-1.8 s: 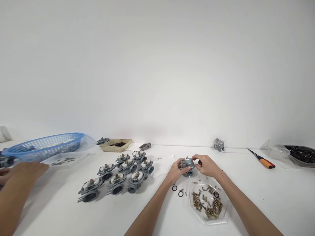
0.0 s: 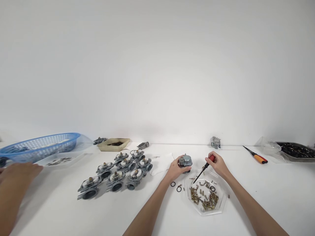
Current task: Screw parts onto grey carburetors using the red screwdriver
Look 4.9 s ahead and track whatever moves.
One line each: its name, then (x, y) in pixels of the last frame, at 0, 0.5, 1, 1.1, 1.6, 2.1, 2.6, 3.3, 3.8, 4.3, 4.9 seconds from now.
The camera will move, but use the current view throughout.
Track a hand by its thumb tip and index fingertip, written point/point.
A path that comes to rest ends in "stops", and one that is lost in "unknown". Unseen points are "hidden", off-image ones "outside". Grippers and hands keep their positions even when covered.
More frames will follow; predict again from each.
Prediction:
red-handled screwdriver: (205, 167) (205, 169) (205, 168) (206, 167) (210, 159) (209, 156) stops
small brass screw: hidden hidden (193, 188) (194, 186) (195, 169) hidden hidden hidden hidden hidden hidden
right hand: (206, 157)/(210, 159) (205, 159)/(208, 161) (206, 157)/(210, 159) (206, 157)/(210, 159) (213, 150)/(217, 153) (212, 149)/(215, 152) stops

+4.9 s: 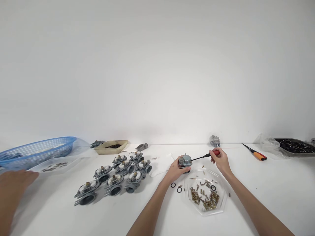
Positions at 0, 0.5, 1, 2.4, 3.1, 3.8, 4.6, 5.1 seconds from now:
right hand: (210, 150)/(213, 152) (211, 149)/(214, 151) (211, 150)/(215, 149) (209, 153)/(213, 151) (208, 156)/(208, 154) (212, 154)/(213, 156) stops

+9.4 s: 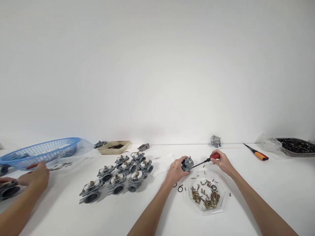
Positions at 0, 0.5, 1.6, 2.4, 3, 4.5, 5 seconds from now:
red-handled screwdriver: (208, 160) (208, 161) (208, 161) (207, 161) (206, 159) (215, 154) (212, 157)
left hand: (188, 172)/(188, 158) (188, 173)/(188, 158) (187, 172)/(187, 158) (188, 172)/(187, 158) (188, 172)/(188, 158) (188, 165)/(184, 153) (188, 165)/(182, 154)
right hand: (210, 158)/(213, 156) (210, 158)/(213, 155) (210, 154)/(214, 157) (209, 156)/(213, 158) (208, 155)/(212, 154) (217, 149)/(223, 148) (214, 151)/(219, 149)

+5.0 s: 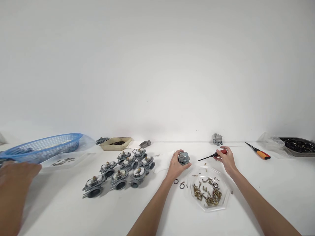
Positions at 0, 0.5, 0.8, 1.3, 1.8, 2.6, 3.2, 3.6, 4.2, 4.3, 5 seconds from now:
grey carburetor: (184, 158) (184, 160) (185, 159) (188, 159) (186, 158) (185, 159) (188, 161) stops
red-handled screwdriver: (214, 155) (213, 156) (213, 156) (213, 156) (213, 156) (214, 155) (206, 157) (207, 157) (206, 158) (205, 159) (207, 156)
left hand: (189, 163)/(184, 152) (184, 165)/(183, 154) (184, 163)/(181, 156) (188, 163)/(186, 152) (187, 161)/(183, 154) (190, 163)/(186, 155) (190, 167)/(188, 156) stops
right hand: (215, 149)/(220, 147) (215, 150)/(219, 147) (214, 150)/(218, 148) (215, 150)/(218, 148) (215, 150)/(219, 148) (215, 148)/(219, 147) (208, 152)/(214, 151) (208, 151)/(214, 151) (210, 153)/(209, 148) (209, 154)/(208, 149) (211, 152)/(211, 147)

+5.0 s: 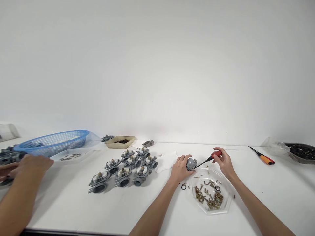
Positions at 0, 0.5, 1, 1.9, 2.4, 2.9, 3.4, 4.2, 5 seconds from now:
grey carburetor: (191, 164) (191, 164) (191, 164) (192, 164) (191, 164) (192, 164) (191, 164) (191, 164) (185, 158)
left hand: (193, 170)/(192, 157) (193, 170)/(192, 157) (193, 171)/(192, 157) (192, 171)/(192, 157) (192, 171)/(192, 158) (192, 170)/(193, 158) (192, 170)/(192, 158) (192, 169)/(192, 158) (192, 162)/(185, 150)
right hand: (214, 154)/(214, 150) (214, 154)/(215, 151) (214, 154)/(216, 152) (213, 154)/(215, 152) (212, 154)/(213, 151) (212, 154)/(213, 151) (211, 154)/(214, 153) (211, 154)/(215, 156) (215, 163)/(217, 163)

